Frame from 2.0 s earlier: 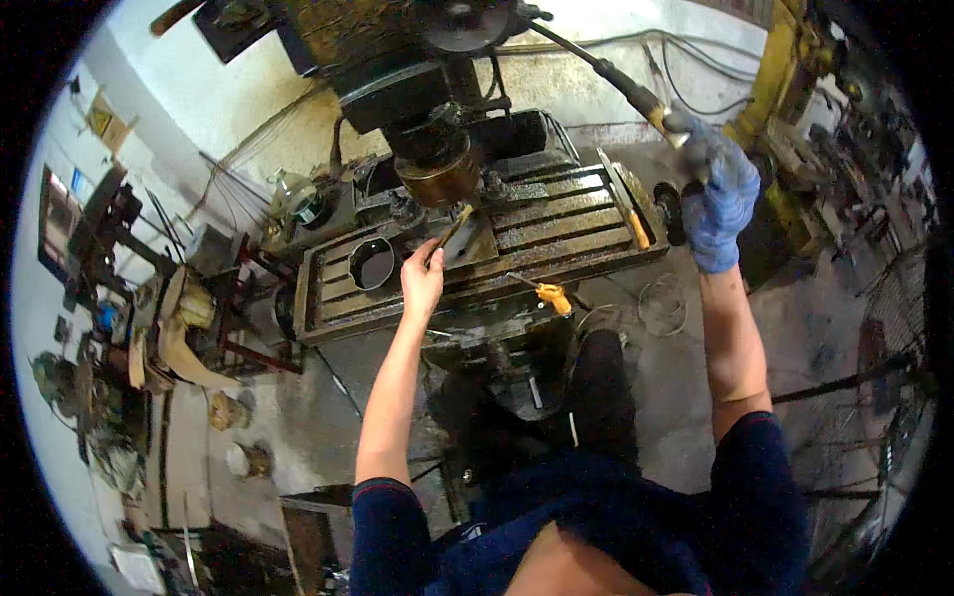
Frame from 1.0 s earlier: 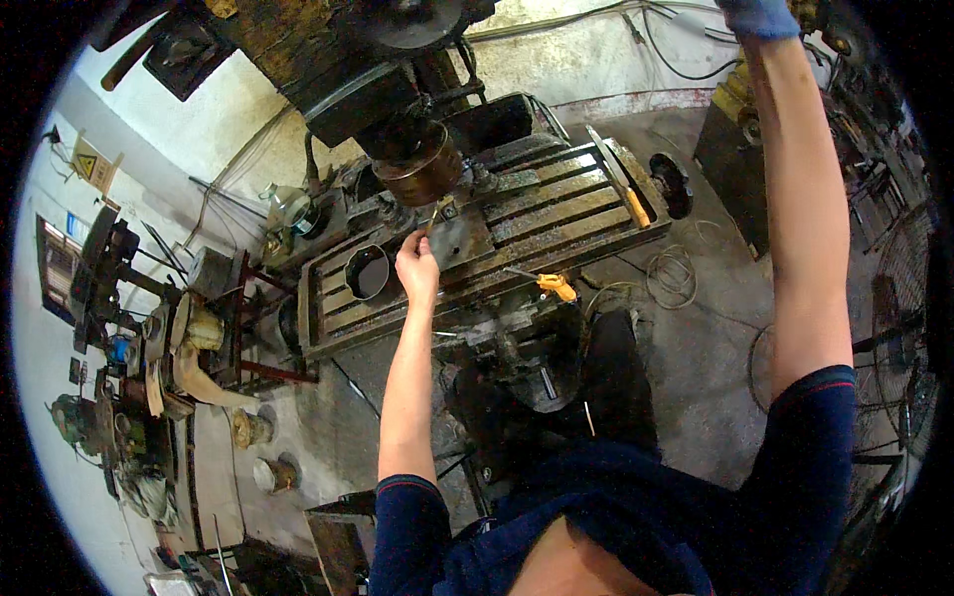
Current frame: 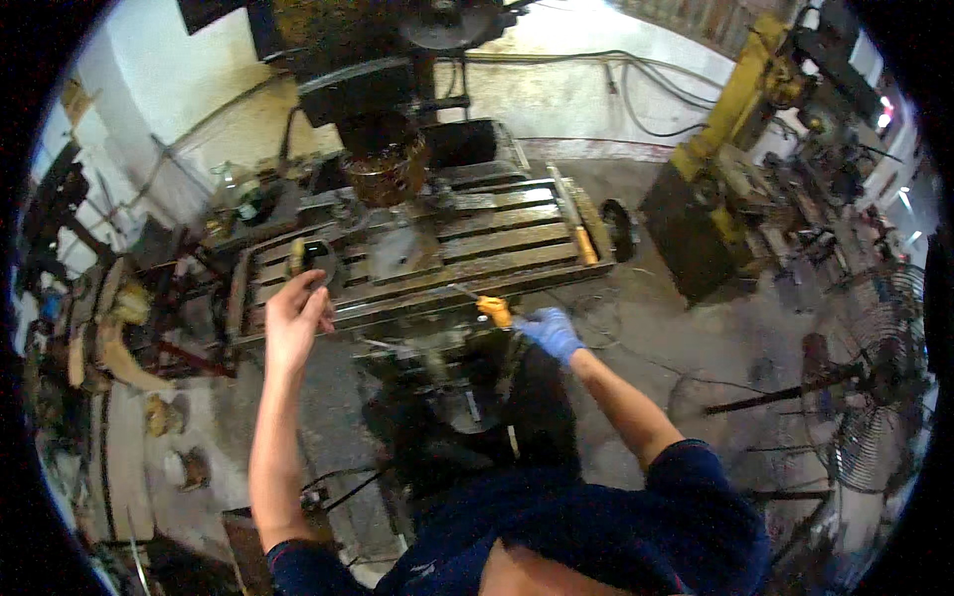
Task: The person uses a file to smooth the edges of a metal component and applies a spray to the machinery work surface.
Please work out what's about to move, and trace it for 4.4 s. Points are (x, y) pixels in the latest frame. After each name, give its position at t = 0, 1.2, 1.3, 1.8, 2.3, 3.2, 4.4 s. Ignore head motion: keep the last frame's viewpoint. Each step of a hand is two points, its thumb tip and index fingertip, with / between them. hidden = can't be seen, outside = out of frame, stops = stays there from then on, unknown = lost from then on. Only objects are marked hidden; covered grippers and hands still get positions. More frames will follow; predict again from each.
orange air blow gun: (493, 308) (493, 308) (493, 308) (494, 305) (502, 304) (444, 258) (422, 423)
left hand: (319, 295)/(315, 276) (631, 556)/(674, 523) (631, 541)/(673, 509) (481, 447)/(499, 422) (366, 468)/(362, 447) (353, 478)/(344, 458) (324, 473)/(316, 456)
right hand: (511, 324)/(525, 325) (521, 357)/(522, 364) (522, 356)/(522, 362) (513, 335)/(517, 326) (490, 320)/(498, 308) (449, 279)/(479, 270) (448, 439)/(458, 421)

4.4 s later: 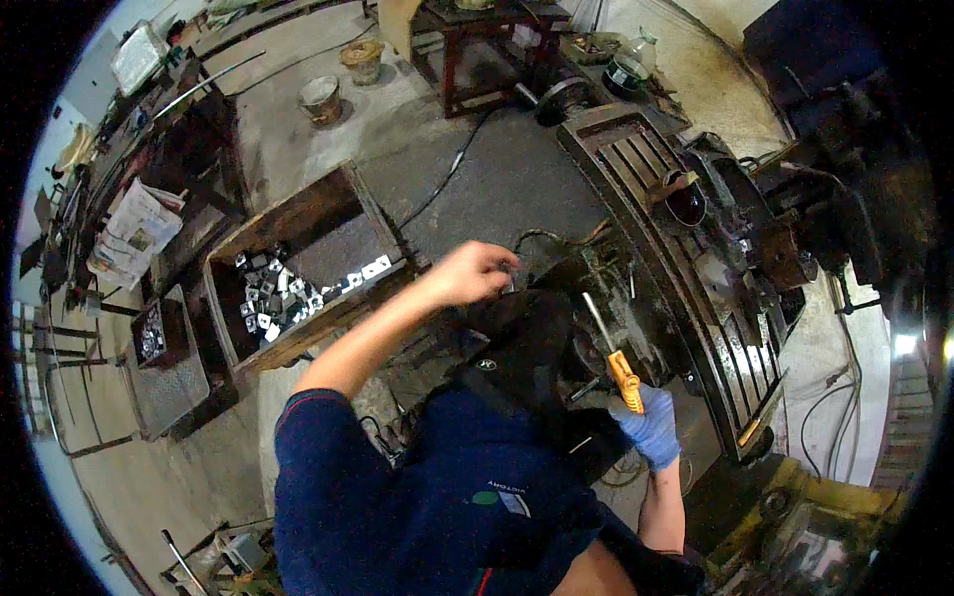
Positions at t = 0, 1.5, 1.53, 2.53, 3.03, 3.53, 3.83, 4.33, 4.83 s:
orange air blow gun: (623, 377) (603, 382) (598, 376) (722, 378) (691, 378) stops
small square metal block: (507, 279) (379, 194) (401, 196) (655, 301) (718, 273) (733, 264) stops
left hand: (499, 280)/(510, 263) (370, 195)/(370, 197) (395, 195)/(394, 196) (660, 298)/(654, 295) (715, 279)/(719, 272) (726, 271)/(728, 256) (725, 266)/(721, 246) stops
right hand: (609, 404)/(621, 403) (591, 410)/(603, 391) (585, 405)/(599, 391) (703, 395)/(705, 391) (681, 400)/(681, 404) (690, 460)/(690, 460) (859, 458)/(868, 452) unknown

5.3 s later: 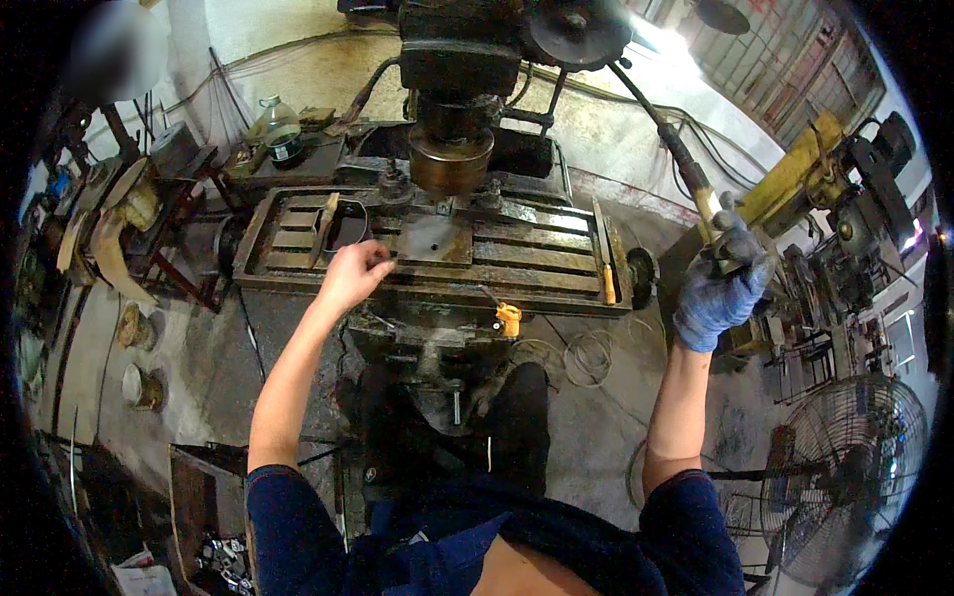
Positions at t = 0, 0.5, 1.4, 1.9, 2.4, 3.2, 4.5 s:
orange air blow gun: (508, 316) (508, 316) (508, 316) (508, 316) (508, 316) (508, 316) (397, 404)
long machine feed lever: (680, 152) (667, 161) (675, 157) (682, 130) hidden hidden hidden
left hand: (391, 265)/(383, 257) (281, 328)/(277, 321) (187, 490)/(182, 487) (238, 487)/(235, 476) (237, 473)/(235, 466) (231, 481)/(228, 477) (306, 337)/(307, 354)
right hand: (768, 262)/(732, 247) (745, 267)/(707, 268) (749, 263)/(716, 234) (785, 221)/(762, 192) (850, 135)/(813, 102) (543, 335)/(546, 334) (416, 416)/(444, 403)

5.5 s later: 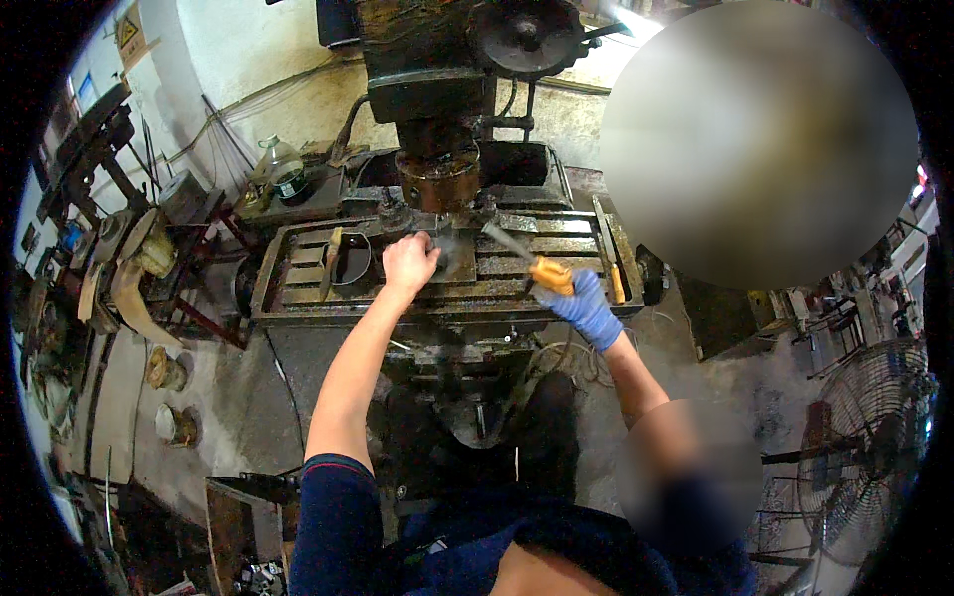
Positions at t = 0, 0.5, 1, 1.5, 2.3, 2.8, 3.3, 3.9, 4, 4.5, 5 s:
wooden-handled brush: (331, 259) (331, 259) (331, 259) (331, 259) (341, 247) (332, 257) (326, 272) (311, 285) (311, 293) (404, 234) (426, 232)
orange air blow gun: (550, 274) (522, 329) stops
long machine feed lever: (608, 30) (608, 30) (608, 30) (701, 87) (680, 136) (684, 131) (681, 129) (679, 127) (677, 128) (677, 129) (668, 141)
small square metal block: (434, 244) (440, 236) (447, 223) (445, 225) hidden hidden hidden hidden hidden hidden hidden
left hand: (437, 253)/(425, 250) (439, 248)/(436, 239) (446, 233)/(432, 223) (443, 232)/(427, 230) (348, 268)/(341, 241) (321, 284)/(323, 266) (315, 290)/(315, 279) (289, 302)/(293, 297) (289, 303)/(292, 301) (387, 242)/(391, 240) (414, 241)/(414, 238)
right hand: (534, 300)/(538, 290) (533, 344)/(546, 339) (639, 280)/(643, 268) (835, 156)/(801, 124) (775, 229)/(741, 208) (778, 219)/(744, 194) (780, 220)/(745, 195) (773, 224)/(744, 193) (776, 222)/(745, 192) (766, 223)/(734, 208) (755, 239)/(725, 229)

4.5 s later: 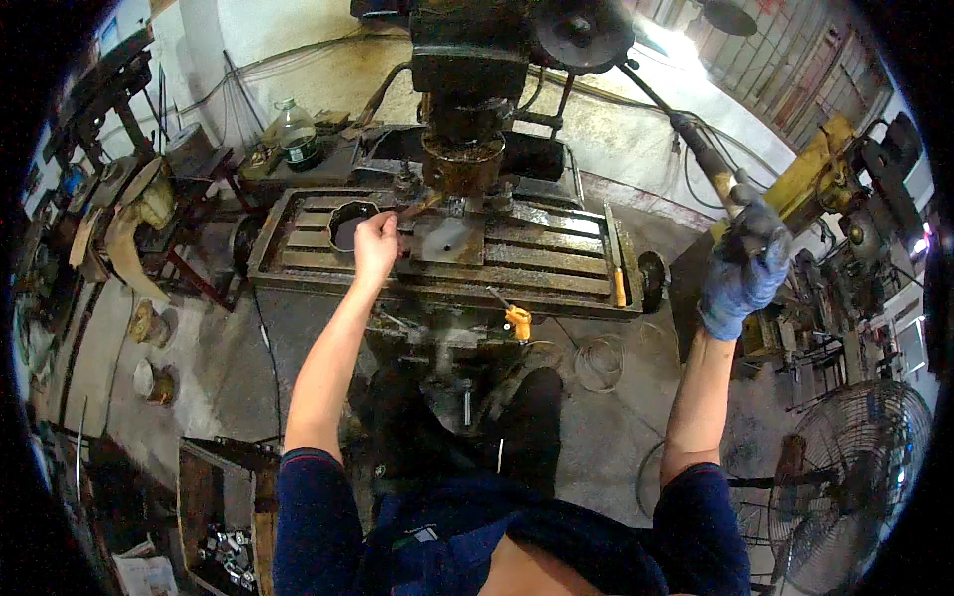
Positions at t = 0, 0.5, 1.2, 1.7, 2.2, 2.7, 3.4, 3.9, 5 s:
wooden-handled brush: (416, 209) (435, 211) (342, 216) (345, 226) stops
orange air blow gun: (517, 319) (517, 319) (517, 319) (517, 319) (517, 319) (517, 319) (517, 319) (517, 319) (489, 245)
long machine feed lever: (698, 143) (688, 154) (675, 166) (679, 165) (688, 148) (697, 103) hidden hidden hidden
left hand: (395, 217)/(398, 215) (421, 219)/(420, 217) (333, 238)/(328, 227) (261, 303)/(254, 290) (217, 498)/(213, 495) (245, 467)/(240, 460) (244, 475)/(238, 467) (248, 478)/(239, 467) (296, 348)/(292, 324)
right hand: (775, 239)/(746, 222) (763, 253)/(735, 241) (731, 265)/(704, 258) (738, 260)/(712, 258) (762, 233)/(739, 210) (803, 165)/(791, 142) (725, 270)/(731, 253) (528, 336)/(536, 337) (488, 270)/(509, 269)

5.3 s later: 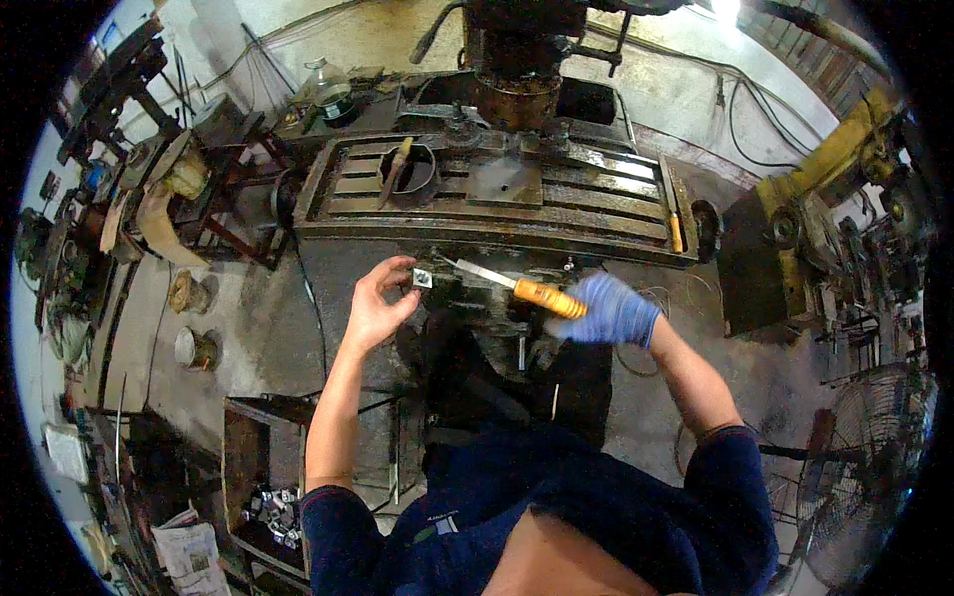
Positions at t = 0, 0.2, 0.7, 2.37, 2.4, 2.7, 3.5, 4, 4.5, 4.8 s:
orange air blow gun: (546, 298) (542, 318) (574, 214) (575, 262) stops
long machine feed lever: hidden hidden hidden (778, 33) (776, 41) (770, 74) (754, 90) (751, 97) (742, 107) (735, 113)
small square metal block: (422, 277) (458, 272) (482, 205) (507, 140) (508, 141) (511, 141) (515, 142) stops
left hand: (415, 291)/(410, 260) (440, 289)/(440, 259) (478, 220)/(468, 214) (515, 154)/(498, 148) (510, 156)/(492, 150) (507, 157)/(488, 154) (505, 156)/(487, 157) (498, 192)/(486, 181) (289, 319)/(285, 313) (242, 407)/(240, 407)
right hand: (550, 325)/(576, 312) (548, 344)/(574, 335) (576, 241)/(604, 242) unknown

